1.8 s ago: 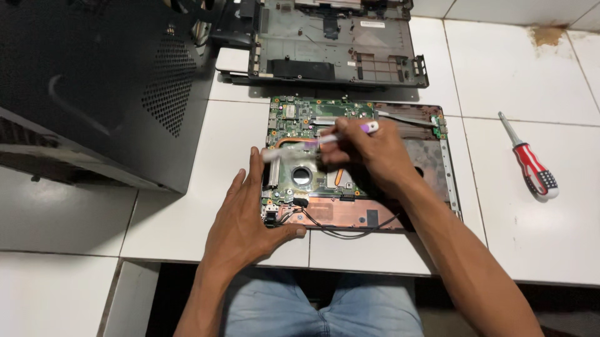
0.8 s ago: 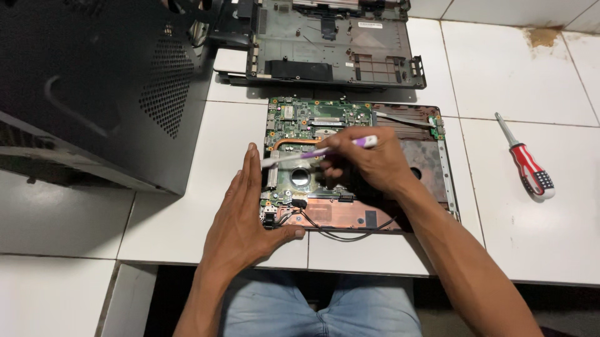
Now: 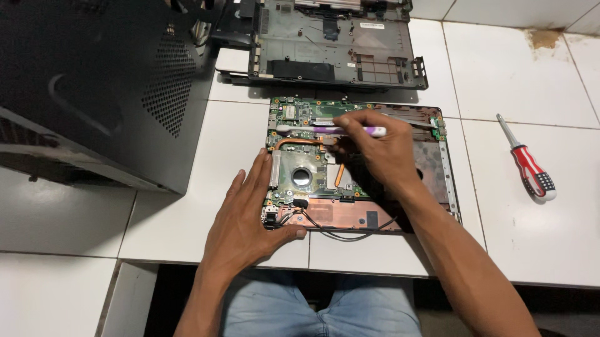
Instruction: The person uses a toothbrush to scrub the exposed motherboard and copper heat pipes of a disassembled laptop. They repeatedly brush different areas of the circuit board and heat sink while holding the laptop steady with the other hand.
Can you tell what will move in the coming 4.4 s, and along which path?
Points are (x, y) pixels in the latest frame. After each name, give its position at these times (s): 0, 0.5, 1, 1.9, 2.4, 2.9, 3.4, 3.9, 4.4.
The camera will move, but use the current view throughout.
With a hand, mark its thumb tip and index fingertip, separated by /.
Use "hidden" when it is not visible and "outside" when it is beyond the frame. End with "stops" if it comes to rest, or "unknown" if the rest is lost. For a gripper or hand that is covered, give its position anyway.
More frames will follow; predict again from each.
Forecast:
white and purple toothbrush: (330, 130) (339, 128) (350, 124) (348, 129) (362, 127) (363, 125) (369, 128) (367, 126) (365, 130)
left hand: (306, 233)/(268, 156) (307, 233)/(271, 156) (306, 232)/(270, 156) (290, 148)/(284, 122) (294, 129)/(291, 113) (288, 122)/(288, 102) (287, 127)/(291, 106) stops
right hand: (341, 122)/(338, 119) (349, 129)/(352, 127) (370, 119)/(371, 119) (369, 125)/(362, 122) (379, 126)/(375, 121) (383, 119)/(386, 116) (384, 116)/(390, 118) (381, 108)/(397, 121) (383, 114)/(397, 132)

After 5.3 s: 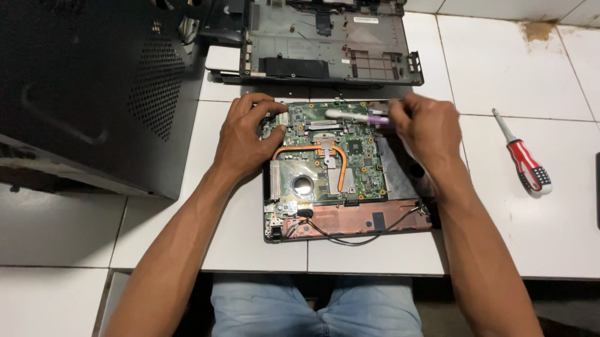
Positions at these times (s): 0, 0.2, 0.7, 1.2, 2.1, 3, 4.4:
white and purple toothbrush: (371, 118) (372, 116) (364, 124) (366, 124) (365, 124) (366, 123) (359, 125)
right hand: (394, 105)/(404, 122) (393, 101)/(405, 122) (380, 111)/(395, 127) (381, 114)/(393, 129) (380, 108)/(396, 127) (384, 106)/(398, 126) (376, 112)/(392, 130)

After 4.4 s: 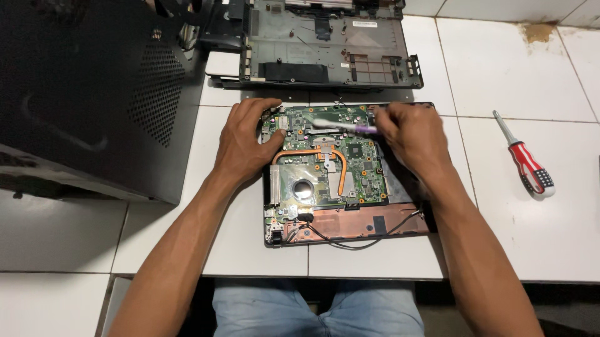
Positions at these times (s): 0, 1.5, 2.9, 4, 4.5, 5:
white and purple toothbrush: (358, 128) (385, 132) (340, 140) (334, 139) (343, 127) (370, 110)
left hand: (280, 135)/(279, 103) (279, 135)/(278, 103) (278, 133)/(279, 103) (276, 132)/(278, 103) (271, 125)/(279, 107) (271, 124)/(280, 110)
right hand: (375, 115)/(391, 133) (404, 111)/(419, 129) (352, 142)/(357, 129) (362, 145)/(356, 138) (360, 141)/(355, 130) (391, 118)/(383, 110)

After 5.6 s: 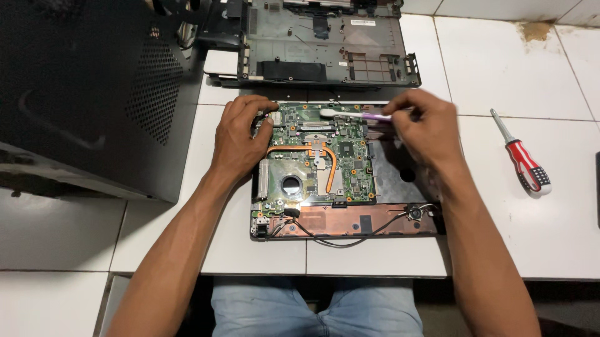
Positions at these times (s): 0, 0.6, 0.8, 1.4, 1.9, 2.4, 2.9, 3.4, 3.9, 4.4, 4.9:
white and purple toothbrush: (367, 116) (388, 126) (380, 151) (375, 149) (385, 125) (367, 139) (370, 148) (380, 138) (382, 137) (370, 118) (368, 122)
right hand: (394, 117)/(383, 112) (419, 110)/(416, 115) (399, 127)/(399, 132) (392, 120)/(388, 118) (418, 105)/(409, 99) (394, 119)/(381, 111) (385, 123)/(380, 116) (399, 115)/(393, 110) (408, 115)/(400, 109) (376, 120)/(378, 109) (376, 125)/(389, 123)

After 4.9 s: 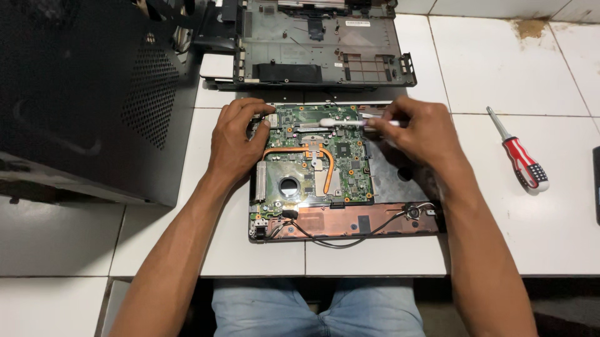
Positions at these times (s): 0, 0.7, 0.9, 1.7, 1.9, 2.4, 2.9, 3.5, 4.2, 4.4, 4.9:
white and purple toothbrush: (364, 123) (359, 126) (368, 116) (363, 119) (364, 117) (371, 112) (365, 117) stops
right hand: (372, 126)/(385, 124) (369, 127)/(381, 124) (376, 118)/(391, 117) (374, 124)/(387, 120) (375, 122)/(388, 120) (379, 112)/(394, 114) (376, 118)/(390, 119) stops

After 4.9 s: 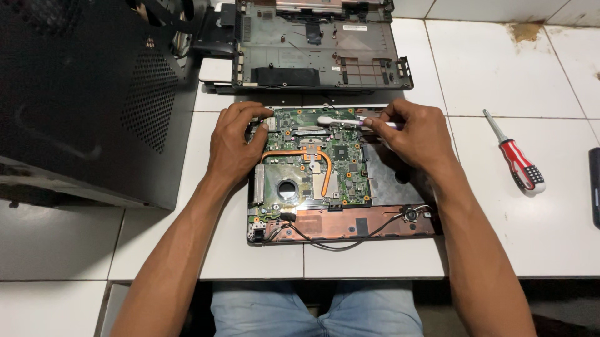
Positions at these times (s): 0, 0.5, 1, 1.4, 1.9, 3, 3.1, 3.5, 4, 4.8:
white and purple toothbrush: (360, 123) (358, 128) (358, 129) (366, 126) (372, 124) (353, 183) (354, 153) (352, 142) (353, 217) (346, 239)
right hand: (371, 124)/(385, 125) (368, 129)/(380, 128) (368, 129)/(381, 128) (376, 130)/(389, 129) (390, 128)/(403, 132) (352, 206)/(354, 196) (354, 174)/(355, 166) (352, 164)/(353, 156) (360, 246)/(358, 228) (354, 271)/(350, 248)

